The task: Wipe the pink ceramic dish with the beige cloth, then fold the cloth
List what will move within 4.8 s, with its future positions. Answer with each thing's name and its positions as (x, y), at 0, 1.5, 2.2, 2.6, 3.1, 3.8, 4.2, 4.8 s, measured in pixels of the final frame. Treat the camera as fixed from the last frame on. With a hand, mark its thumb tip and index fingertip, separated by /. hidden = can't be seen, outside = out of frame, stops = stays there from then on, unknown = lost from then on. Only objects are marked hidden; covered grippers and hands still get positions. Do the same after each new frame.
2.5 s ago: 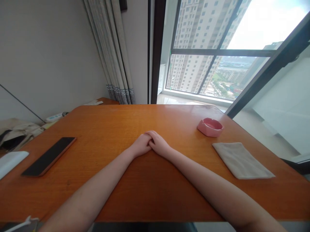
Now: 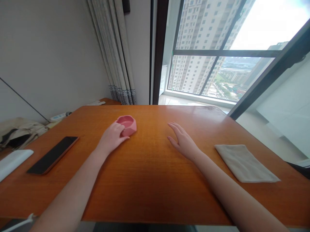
pink ceramic dish: (126, 125) (103, 128) (103, 128) (103, 128) (103, 128) (103, 128) (105, 125) (152, 128)
beige cloth: (244, 164) (156, 151) (91, 162) (80, 158) stops
left hand: (129, 138)/(125, 134) (158, 161)/(161, 153) (111, 160)/(105, 167) (97, 149)/(97, 151) (156, 132)/(159, 128) (152, 129)/(155, 125) (114, 127)/(108, 123) (157, 136)/(152, 137)
right hand: (169, 138)/(166, 124) (154, 138)/(152, 137) (161, 130)/(159, 128) (161, 130)/(159, 128) (158, 131)/(155, 125) (158, 131)/(155, 127) (170, 124)/(167, 122) (171, 118)/(166, 119)

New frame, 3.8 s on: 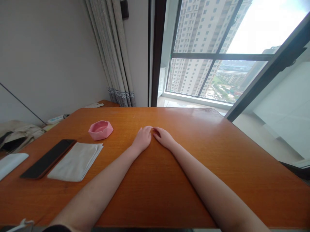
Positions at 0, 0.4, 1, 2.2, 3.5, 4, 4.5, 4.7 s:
pink ceramic dish: (101, 130) (102, 128) (148, 131) (155, 137) (151, 135) (141, 130) stops
beige cloth: (77, 161) (77, 161) (77, 161) (84, 158) (155, 136) (148, 134) stops
left hand: (149, 132)/(152, 127) (112, 130)/(105, 126) (153, 139)/(149, 140) (74, 161)/(63, 151) (149, 136)/(149, 129) (138, 129)/(137, 125) (139, 131)/(137, 126) (141, 133)/(136, 123)
right hand: (155, 134)/(152, 129) (167, 126)/(164, 125) (167, 121)/(163, 121) (160, 126)/(157, 128) (151, 145)/(158, 144) (143, 142)/(142, 145) (144, 141)/(142, 144) (145, 139)/(144, 142)

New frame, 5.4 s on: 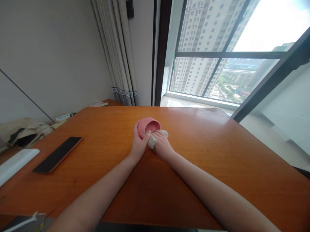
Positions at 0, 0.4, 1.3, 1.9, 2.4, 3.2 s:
left hand: (147, 131)/(139, 120) (148, 132)/(137, 121) (143, 129)/(142, 129) (145, 127)/(144, 124) (144, 128)/(144, 125) (145, 129)/(136, 121)

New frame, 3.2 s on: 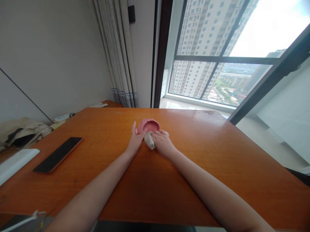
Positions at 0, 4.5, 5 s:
left hand: (146, 130)/(137, 122) (143, 128)/(143, 131) unknown
right hand: (150, 141)/(150, 140) (148, 141)/(145, 138) (148, 142)/(144, 135)

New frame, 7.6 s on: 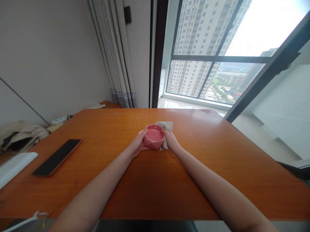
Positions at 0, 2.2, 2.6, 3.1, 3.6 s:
pink ceramic dish: (154, 137) (152, 135) (154, 133) (149, 131) (147, 132)
beige cloth: (166, 132) (164, 133) (166, 130) (155, 144) (155, 145)
left hand: (147, 130)/(150, 130) (146, 129)/(147, 129) (146, 128)/(147, 130) (145, 130)/(146, 127) (140, 128)/(145, 127)

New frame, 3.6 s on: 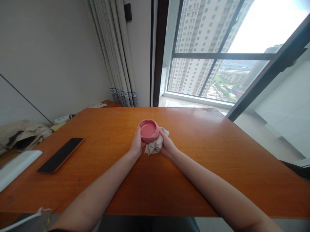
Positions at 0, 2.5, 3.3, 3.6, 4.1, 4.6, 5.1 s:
pink ceramic dish: (148, 131) (205, 130) stops
beige cloth: (155, 144) (161, 152) (150, 146) (151, 147) (151, 146) (152, 143) (145, 140)
left hand: (141, 126)/(146, 126) (160, 153)/(156, 156) (127, 141)/(123, 143) (137, 139)/(135, 139) (133, 133)/(130, 132) (132, 148)/(131, 131) (125, 136)/(123, 125)

